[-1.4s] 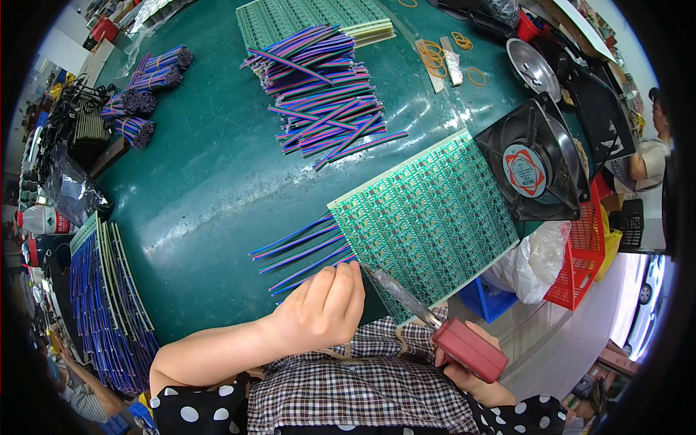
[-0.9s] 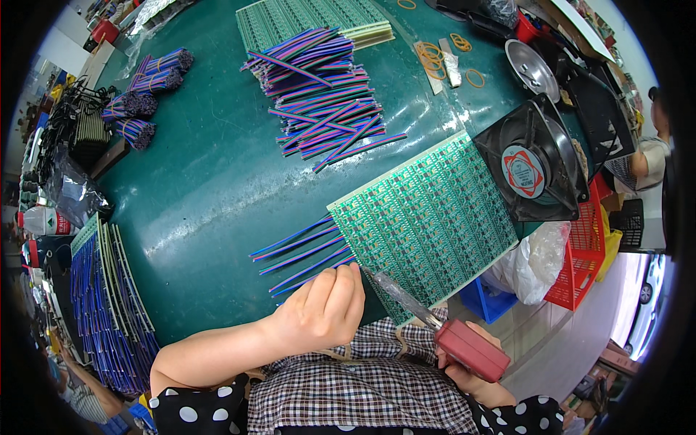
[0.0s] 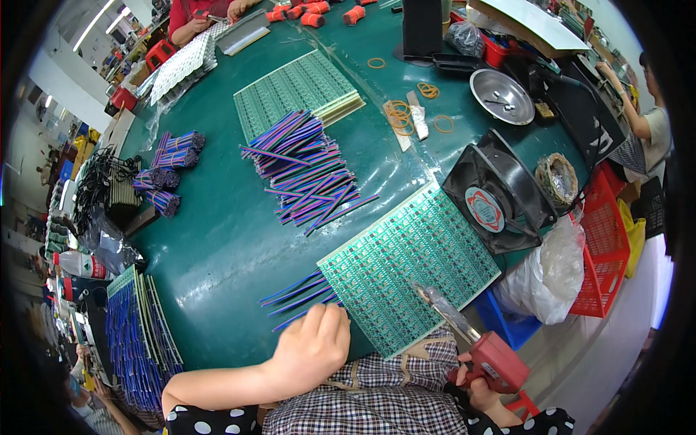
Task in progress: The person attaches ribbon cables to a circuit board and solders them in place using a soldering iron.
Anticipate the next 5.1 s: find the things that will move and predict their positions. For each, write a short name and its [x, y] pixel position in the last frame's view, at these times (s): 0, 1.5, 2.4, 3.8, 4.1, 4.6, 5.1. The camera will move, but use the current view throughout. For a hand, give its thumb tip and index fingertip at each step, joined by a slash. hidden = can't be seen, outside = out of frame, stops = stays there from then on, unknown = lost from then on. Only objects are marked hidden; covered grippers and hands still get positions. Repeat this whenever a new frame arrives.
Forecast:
red soldering gun: [493, 357] [481, 375] [467, 375] [494, 377] [475, 377] [471, 376] [467, 381]
multicolored ribbon cable: [347, 210] [343, 313] [335, 306] [342, 311] stops
left hand: [333, 325]/[337, 308] [338, 337]/[345, 318] [337, 329]/[340, 314] [343, 336]/[348, 321] stops
right hand: [469, 385]/[471, 346] [451, 403]/[455, 379] [435, 403]/[452, 358] [462, 392]/[465, 372] [442, 405]/[457, 359] [438, 403]/[455, 360] [438, 409]/[453, 372]

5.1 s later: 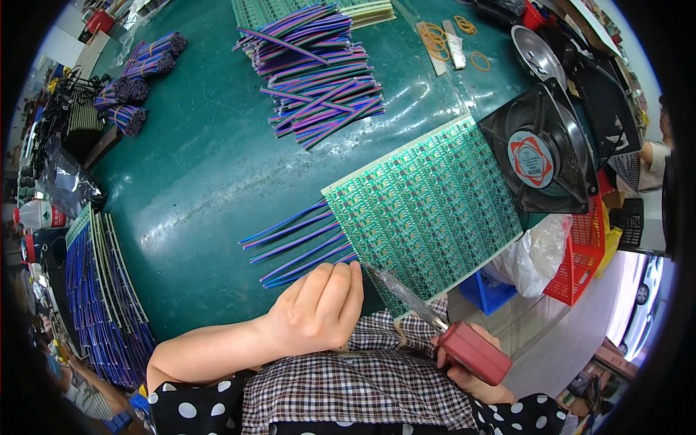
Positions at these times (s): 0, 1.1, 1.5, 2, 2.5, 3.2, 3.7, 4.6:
red soldering gun: [467, 347] [478, 343] [499, 329] [498, 331] [493, 344] [474, 346] [480, 349] [467, 347]
multicolored ribbon cable: [346, 258] [346, 259] [316, 286] stops
multicolored ribbon cable: [340, 124] [340, 124] [340, 124] [369, 104] [364, 167] [354, 268] stops
left hand: [340, 283]/[351, 265] [346, 280]/[348, 266] [342, 163]/[341, 148] [362, 110]/[356, 101] [338, 281]/[356, 266] [346, 290]/[352, 274] stops
right hand: [438, 376]/[449, 334] [437, 368]/[460, 324] [474, 357]/[487, 306] [470, 360]/[489, 307] [480, 368]/[467, 331] [435, 374]/[457, 324] [442, 379]/[465, 323] [428, 371]/[451, 326]

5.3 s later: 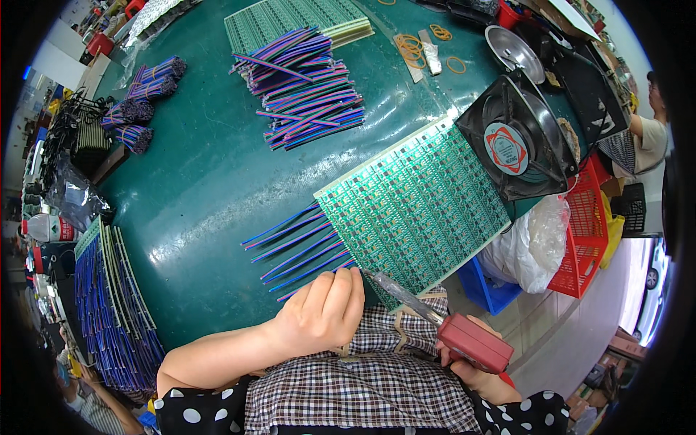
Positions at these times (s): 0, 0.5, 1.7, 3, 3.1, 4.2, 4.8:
red soldering gun: [469, 338] [578, 334] [575, 334] [476, 346] [478, 347] [497, 336] [506, 326]
multicolored ribbon cable: [347, 264] [334, 269] [323, 296] stops
multicolored ribbon cable: hidden hidden [336, 169] [356, 272] [356, 272] [349, 267] [329, 302]
left hand: [340, 287]/[350, 270] [335, 290]/[345, 269] [330, 174]/[337, 165] [346, 295]/[356, 276] [346, 295]/[355, 276] [348, 303]/[346, 287] [315, 116]/[311, 108]
right hand: [434, 369]/[450, 322] [552, 351]/[562, 303] [560, 339]/[571, 314] [448, 374]/[457, 341] [449, 377]/[458, 335] [468, 369]/[475, 319] [491, 356]/[484, 314]

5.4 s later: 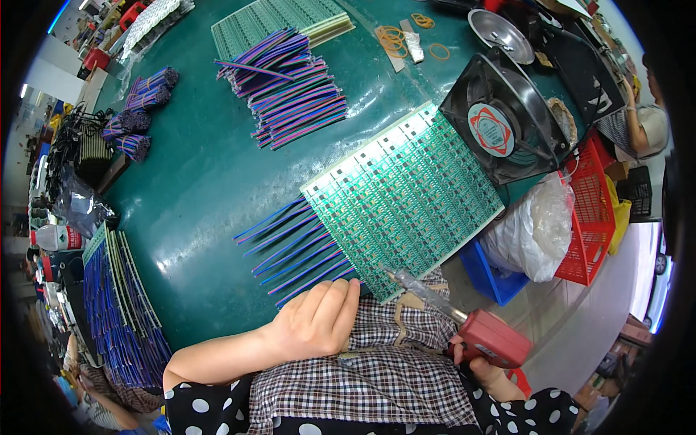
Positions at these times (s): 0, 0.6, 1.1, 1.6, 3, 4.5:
red soldering gun: [488, 335] [473, 339] [471, 345] [470, 347] [503, 321] [480, 343]
multicolored ribbon cable: [253, 69] [253, 69] [253, 69] [253, 69] [253, 69] [357, 282]
left hand: [342, 303]/[353, 283] [343, 297]/[350, 278] [345, 295]/[350, 280] [345, 294]/[352, 280] [328, 267]/[337, 239] [348, 299]/[355, 285]
right hand: [467, 369]/[468, 318] [444, 370]/[456, 322] [439, 378]/[456, 328] [441, 378]/[456, 331] [489, 347]/[487, 303] [448, 372]/[462, 326]

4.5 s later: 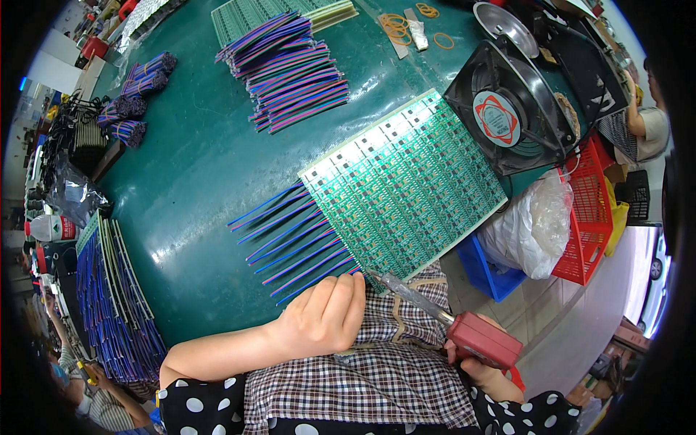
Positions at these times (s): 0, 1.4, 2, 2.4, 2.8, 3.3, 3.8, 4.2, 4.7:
red soldering gun: [478, 337] [476, 343] [553, 341] [599, 249] [583, 262] [582, 259] [588, 268] [586, 266] [580, 256]
green circuit board panel: [403, 188] [403, 188] [403, 188] [409, 185] [389, 192] [393, 169] stops
multicolored ribbon cable: [355, 271] [353, 273] [339, 277] hidden hidden hidden [310, 278] stops
multicolored ribbon cable: hidden hidden hidden hidden hidden hidden [342, 108] [289, 89] [215, 143]
left hand: [345, 289]/[353, 275] [344, 293]/[354, 277] [333, 295]/[345, 276] [395, 299]/[405, 243] [403, 277]/[427, 227] [420, 255]/[434, 196] [332, 118]/[324, 117] [284, 94]/[294, 89] [215, 149]/[224, 147]
right hand: [447, 366]/[461, 320] [446, 373]/[458, 326] [523, 365]/[525, 317] [583, 250]/[589, 236] [570, 264]/[578, 253] [567, 263]/[577, 251] [574, 272]/[583, 261] [576, 273]/[583, 262] [579, 264]/[585, 254]

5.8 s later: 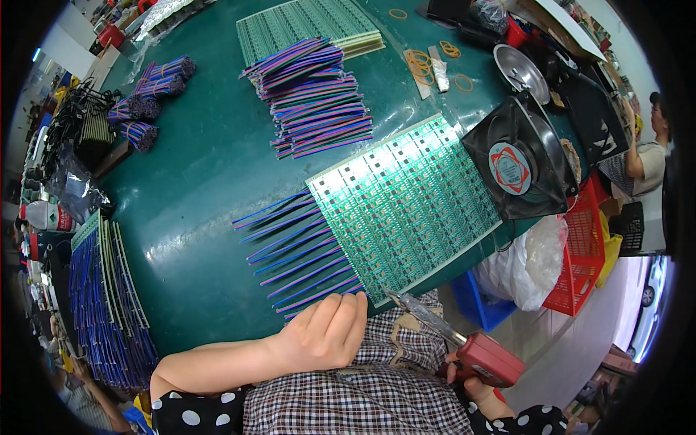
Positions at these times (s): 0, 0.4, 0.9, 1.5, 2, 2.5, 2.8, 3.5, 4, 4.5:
red soldering gun: [484, 357] [475, 356] [474, 357] [474, 359] [469, 362] [470, 361] [471, 359] [493, 354] [505, 348] [503, 348]
multicolored ribbon cable: [358, 291] [357, 289] [358, 289] [358, 290] [359, 289] [360, 288] [360, 289] [355, 289] [345, 297] [357, 293]
left hand: [349, 313]/[354, 295] [347, 311]/[356, 294] [347, 312]/[356, 295] [346, 311]/[356, 295] [346, 312]/[358, 295] [347, 312]/[359, 294] [346, 312]/[358, 295] [350, 314]/[357, 296] [317, 330]/[331, 304] [335, 315]/[346, 290]
right hand: [465, 388]/[455, 351] [451, 383]/[459, 341] [442, 384]/[456, 340] [446, 386]/[456, 345] [441, 391]/[451, 348] [436, 388]/[453, 346] [445, 389]/[456, 344] [476, 381]/[476, 337] [483, 376]/[482, 333] [481, 375]/[481, 331]

